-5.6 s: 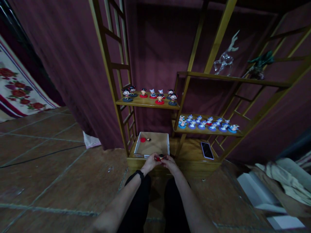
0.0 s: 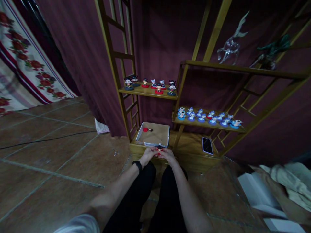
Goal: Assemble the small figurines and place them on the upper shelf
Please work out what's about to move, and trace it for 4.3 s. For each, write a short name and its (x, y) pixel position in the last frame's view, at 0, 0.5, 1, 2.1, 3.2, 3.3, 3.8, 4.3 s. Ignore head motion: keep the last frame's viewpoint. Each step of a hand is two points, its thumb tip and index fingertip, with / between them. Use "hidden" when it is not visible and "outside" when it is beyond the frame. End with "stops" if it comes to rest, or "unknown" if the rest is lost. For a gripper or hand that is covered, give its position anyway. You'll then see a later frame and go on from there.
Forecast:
left hand: (161, 152)/(160, 152) (159, 151)/(159, 150) (158, 153)/(160, 149) (158, 151)/(159, 149) (156, 145)/(157, 147) (156, 145)/(157, 148) (157, 149)/(157, 148) (159, 152)/(159, 148)

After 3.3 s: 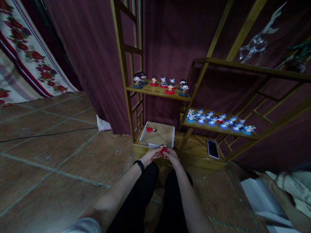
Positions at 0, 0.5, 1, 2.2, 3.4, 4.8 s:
black-haired figurine on red base: (163, 150) (163, 149) (162, 151) (162, 151) (161, 151) (148, 83)
left hand: (163, 148)/(163, 150) (164, 153)/(164, 150) (166, 156)/(166, 151) (164, 153)/(164, 151) (165, 158)/(165, 154) (152, 88)/(146, 76)

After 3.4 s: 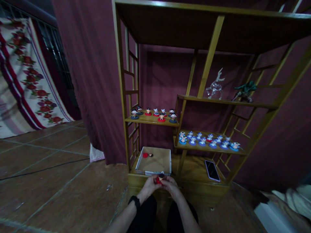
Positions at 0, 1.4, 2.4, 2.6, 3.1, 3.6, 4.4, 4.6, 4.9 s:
black-haired figurine on red base: (159, 179) (144, 115) stops
left hand: (163, 186)/(163, 181) (147, 119)/(142, 111) unknown

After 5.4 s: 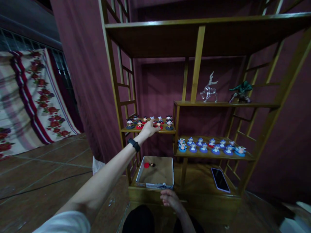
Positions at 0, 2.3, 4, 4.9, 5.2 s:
small black-haired figurine: (152, 165) hidden (164, 170) (167, 169) (166, 167)
round red figurine base: (147, 165) hidden hidden (164, 170) (162, 168)
right hand: (162, 197)/(161, 194) (165, 170)/(164, 171) (166, 167)/(167, 167) stops

